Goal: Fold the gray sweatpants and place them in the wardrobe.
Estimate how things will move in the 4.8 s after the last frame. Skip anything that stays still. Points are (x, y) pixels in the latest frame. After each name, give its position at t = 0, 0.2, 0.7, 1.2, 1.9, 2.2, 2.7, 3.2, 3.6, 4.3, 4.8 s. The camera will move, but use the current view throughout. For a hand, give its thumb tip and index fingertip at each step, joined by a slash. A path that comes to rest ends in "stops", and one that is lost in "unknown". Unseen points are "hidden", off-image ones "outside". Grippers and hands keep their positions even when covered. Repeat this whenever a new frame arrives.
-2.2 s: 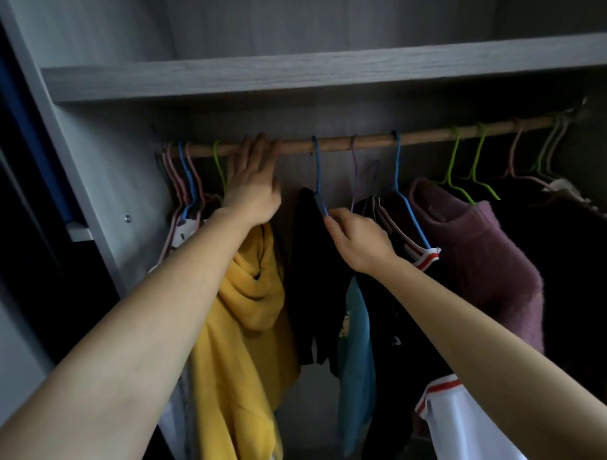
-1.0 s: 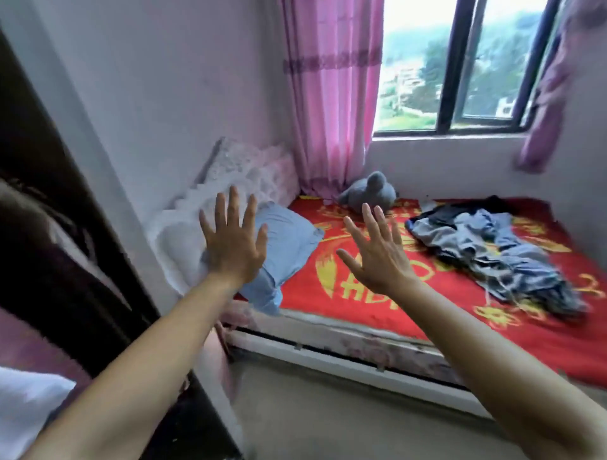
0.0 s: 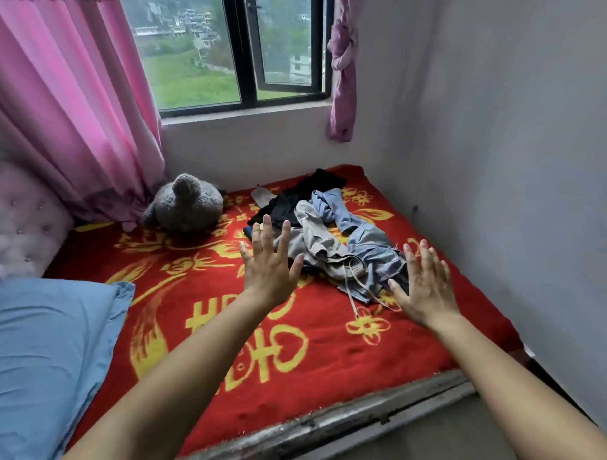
gray sweatpants: (315, 241) (315, 241) (315, 241) (315, 241) (308, 262) (305, 263) (323, 271) (313, 277) (312, 282) (318, 231) (264, 264)
left hand: (302, 254)/(284, 223) (331, 254)/(319, 228) (346, 278)/(333, 258) (318, 323)/(309, 311) (306, 289)/(307, 294) (311, 272)/(308, 273) (324, 308)/(322, 322) (309, 325)/(307, 323) (306, 343)/(303, 347) (280, 240)/(252, 226) (120, 194)/(112, 175)
right hand: (391, 282)/(410, 246) (404, 275)/(418, 247) (394, 281)/(395, 267) (346, 259)/(348, 242) (331, 303)/(334, 305) (326, 320)/(326, 324) (368, 310)/(374, 307) (353, 293)/(356, 298) (361, 313)/(356, 313) (370, 178)/(360, 176) (351, 112)/(328, 118)

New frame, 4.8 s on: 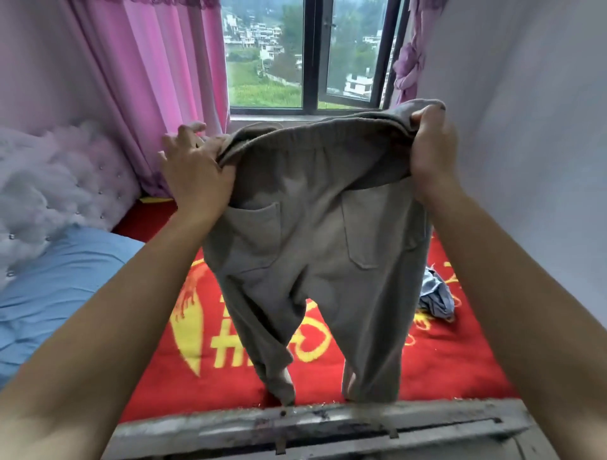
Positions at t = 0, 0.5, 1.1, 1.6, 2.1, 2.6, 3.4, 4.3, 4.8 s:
gray sweatpants: (318, 242) (299, 241) (262, 122) (273, 293) (276, 343) (281, 372) (278, 360) (303, 348) (312, 349)
left hand: (229, 154)/(224, 140) (208, 132)/(208, 131) (167, 46)/(173, 20) (219, 334)/(228, 334) (249, 459)/(249, 443) (254, 457)/(257, 452) (261, 439)/(260, 446) (266, 353)/(267, 348) (283, 347)/(275, 346)
right hand: (429, 113)/(407, 117) (370, 106)/(358, 116) (348, 65)/(341, 64) (329, 311)/(326, 310) (349, 414)/(352, 424) (348, 433)/(348, 436) outside/(293, 420) (314, 451)/(309, 447) (315, 419)/(322, 413)

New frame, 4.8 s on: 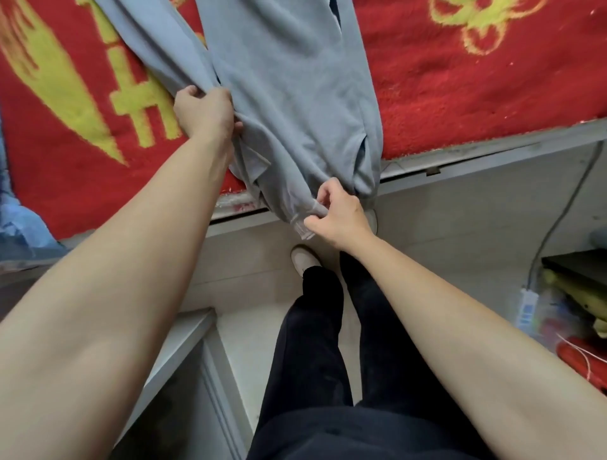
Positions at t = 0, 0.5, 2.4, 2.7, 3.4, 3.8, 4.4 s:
gray sweatpants: (289, 95) (324, 120) outside outside outside outside outside
left hand: (223, 105)/(215, 99) (366, 97)/(349, 67) unknown
right hand: (311, 218)/(321, 206) (379, 203)/(386, 204) outside outside/(351, 8) outside outside outside

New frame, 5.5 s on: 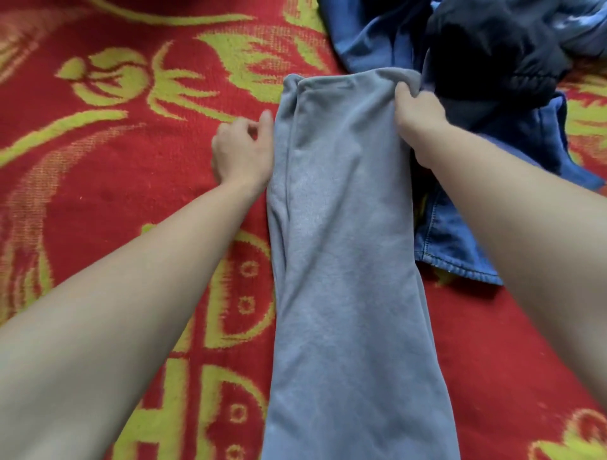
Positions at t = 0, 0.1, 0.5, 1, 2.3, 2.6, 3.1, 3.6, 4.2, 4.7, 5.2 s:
gray sweatpants: (351, 266) (350, 261) (347, 259) (349, 241) (362, 285) (365, 367) (358, 400) (357, 410) (361, 406) (364, 426) outside
left hand: (266, 109)/(265, 139) (301, 88)/(293, 123) (278, 97)/(279, 94) (295, 93)/(287, 86) (281, 88)/(280, 55) (302, 320)/(317, 295) (288, 369)/(297, 352) (315, 303)/(301, 254) (295, 278)/(257, 226) (281, 258)/(288, 242) outside
right hand: (400, 81)/(408, 95) (399, 89)/(406, 98) (382, 99)/(398, 100) (378, 79)/(393, 87) (433, 88)/(429, 59) (426, 307)/(410, 289) (416, 371)/(393, 342) (367, 312)/(375, 257) (402, 265)/(419, 215) (405, 250)/(409, 230) outside

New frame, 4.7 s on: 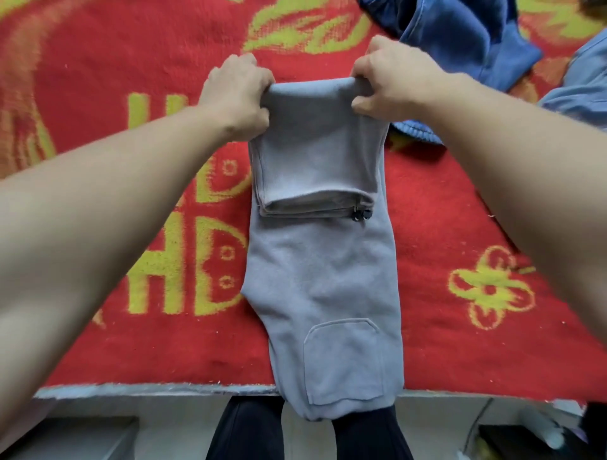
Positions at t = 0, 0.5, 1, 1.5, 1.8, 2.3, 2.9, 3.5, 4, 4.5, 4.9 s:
gray sweatpants: (322, 242) (338, 322) (333, 319) (330, 300) (330, 303) (329, 301) (312, 205) (315, 298) (314, 286) (312, 281) (310, 286)
left hand: (255, 105)/(262, 96) (273, 292)/(280, 266) (301, 340)/(297, 321) (309, 314)/(297, 245) (291, 268)/(240, 251) (285, 272)/(274, 255) (257, 157)/(254, 136) (244, 347)/(254, 334) (286, 362)/(304, 312) (286, 349)/(294, 313) (312, 374)/(296, 313)
right hand: (359, 97)/(364, 84) (399, 261)/(392, 251) (380, 328)/(368, 307) (351, 321)/(344, 240) (360, 257)/(396, 222) (358, 262)/(364, 239) (355, 150)/(364, 121) (410, 350)/(382, 321) (360, 364)/(340, 324) (347, 349)/(344, 316) (346, 349)/(345, 326)

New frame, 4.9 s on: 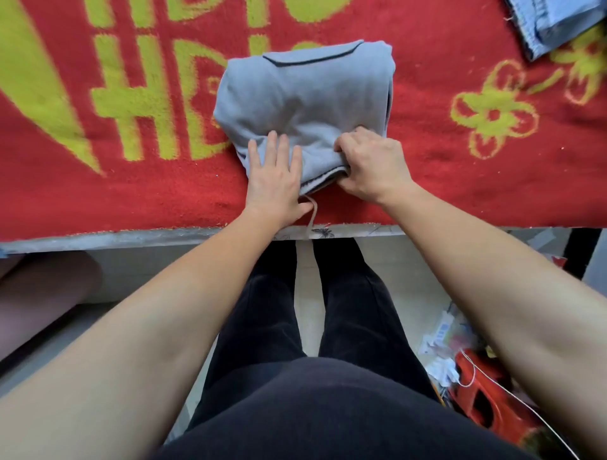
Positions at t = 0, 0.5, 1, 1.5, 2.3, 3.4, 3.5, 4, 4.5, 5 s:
gray sweatpants: (305, 112) (295, 80) hidden hidden hidden hidden hidden hidden hidden hidden
left hand: (312, 205)/(293, 146) (254, 141)/(264, 92) unknown
right hand: (344, 175)/(343, 151) (341, 122)/(352, 73) unknown

